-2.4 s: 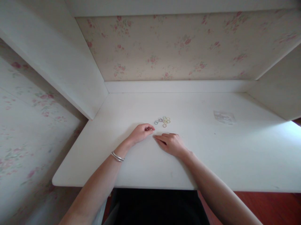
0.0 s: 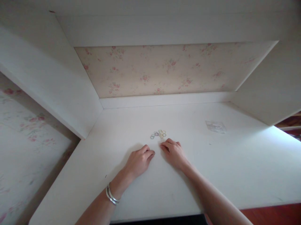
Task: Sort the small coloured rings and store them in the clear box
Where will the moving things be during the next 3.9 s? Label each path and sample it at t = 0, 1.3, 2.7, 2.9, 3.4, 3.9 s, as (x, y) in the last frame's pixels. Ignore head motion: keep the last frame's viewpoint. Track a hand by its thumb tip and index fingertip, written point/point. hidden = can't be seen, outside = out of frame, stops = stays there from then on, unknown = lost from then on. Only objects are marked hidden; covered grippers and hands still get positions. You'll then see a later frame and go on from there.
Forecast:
left hand: (153, 155)/(155, 155) (147, 149)/(149, 145) (149, 148)/(151, 147) (150, 143)/(152, 142) (153, 141)/(153, 141) (159, 151)/(160, 152)
right hand: (163, 146)/(160, 148) (158, 151)/(156, 153) (162, 149)/(160, 152) (165, 145)/(162, 146) (166, 142)/(163, 143) (166, 142)/(163, 144)

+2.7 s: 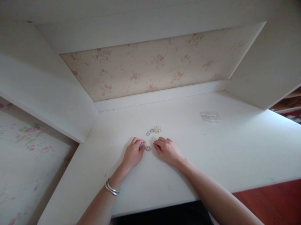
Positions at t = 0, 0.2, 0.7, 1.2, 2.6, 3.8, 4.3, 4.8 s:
small blue ring: (148, 133) (148, 133) (148, 136) (148, 137) (154, 149) stops
small blue ring: (151, 130) (151, 130) (151, 130) (151, 130) (151, 130) (151, 130) (149, 132) (147, 137)
left hand: (144, 145)/(146, 144) (145, 140)/(147, 139) (148, 138)/(149, 138) (153, 147)/(155, 148) (146, 139)/(147, 139) (146, 139)/(147, 140) (146, 136)/(148, 134) (146, 138)/(147, 139)
right hand: (156, 144)/(155, 147) (159, 140)/(157, 142) (160, 137)/(158, 139) (160, 138)/(158, 139) (155, 142)/(154, 145) (155, 149)/(154, 152) (155, 148)/(153, 150) (156, 141)/(155, 143)

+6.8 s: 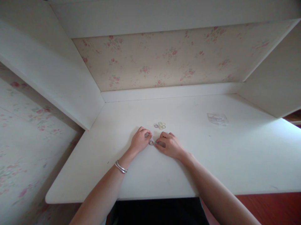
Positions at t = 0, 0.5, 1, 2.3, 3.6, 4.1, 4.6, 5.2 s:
left hand: (151, 134)/(151, 135) (151, 135)/(152, 135) (151, 135)/(152, 135) (150, 133)/(152, 133) (150, 129)/(155, 125) (148, 129)/(151, 126) (150, 128)/(152, 128) (150, 129)/(152, 129)
right hand: (157, 145)/(156, 144) (159, 144)/(156, 144) (159, 144)/(156, 144) (161, 140)/(159, 142) (160, 140)/(158, 143) (160, 140)/(158, 142) (165, 135)/(162, 129) (164, 134)/(163, 136)

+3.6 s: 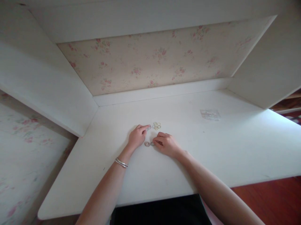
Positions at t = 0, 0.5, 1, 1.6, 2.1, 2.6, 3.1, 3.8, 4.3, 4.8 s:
small yellow ring: (157, 128) (157, 128) (156, 128) (158, 133) (157, 137) (156, 142) stops
small yellow ring: hidden hidden hidden (156, 129) (156, 129) (156, 129) (156, 129) (154, 131) (153, 136) (154, 138)
left hand: (145, 131)/(150, 126) (144, 130)/(146, 128) (145, 130)/(147, 129) (145, 130)/(148, 130) (146, 130)/(148, 130) (146, 131)/(148, 130) (149, 132)/(151, 130) (153, 134)/(154, 132) (152, 137)/(152, 138) (154, 138)/(154, 140)
right hand: (155, 141)/(154, 144) (156, 140)/(154, 143) (160, 135)/(157, 129) (160, 134)/(159, 136) (159, 137)/(157, 139) (157, 143)/(157, 145) (163, 131)/(162, 134) stops

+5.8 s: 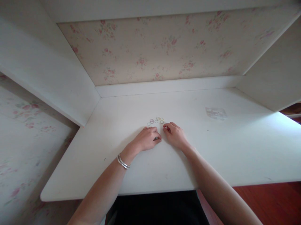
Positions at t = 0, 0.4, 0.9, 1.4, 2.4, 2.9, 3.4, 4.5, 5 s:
small yellow ring: (162, 122) (162, 122) (162, 122) (162, 122) (168, 123) (161, 135) (160, 139) stops
left hand: (161, 140)/(161, 140) (160, 139)/(160, 141) (161, 139)/(161, 141) (151, 130)/(151, 131) (146, 129)/(147, 129) (145, 128)/(146, 128) (145, 128)/(146, 128) (146, 129)/(147, 129) (159, 121)/(159, 122)
right hand: (165, 128)/(163, 127) (165, 128)/(163, 127) (165, 128)/(163, 127) (167, 126)/(164, 123) (169, 123)/(168, 125) (163, 134)/(161, 136) (162, 140)/(160, 142) (161, 137)/(160, 138) (165, 134)/(165, 137)

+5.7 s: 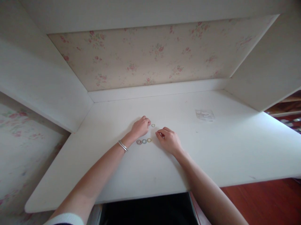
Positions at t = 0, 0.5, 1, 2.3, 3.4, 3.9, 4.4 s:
small yellow ring: (150, 122) (150, 122) (149, 123) (150, 141) stops
left hand: (149, 123)/(150, 125) (150, 124)/(150, 126) (147, 123)/(147, 125) (150, 143)/(149, 142) (135, 132)/(136, 133) (133, 131)/(134, 132) (133, 131)/(135, 132)
right hand: (158, 133)/(157, 135) (157, 132)/(156, 135) (157, 132)/(156, 135) (156, 133)/(155, 137) (156, 134)/(154, 137) (155, 135)/(154, 137) (150, 129)/(148, 125)

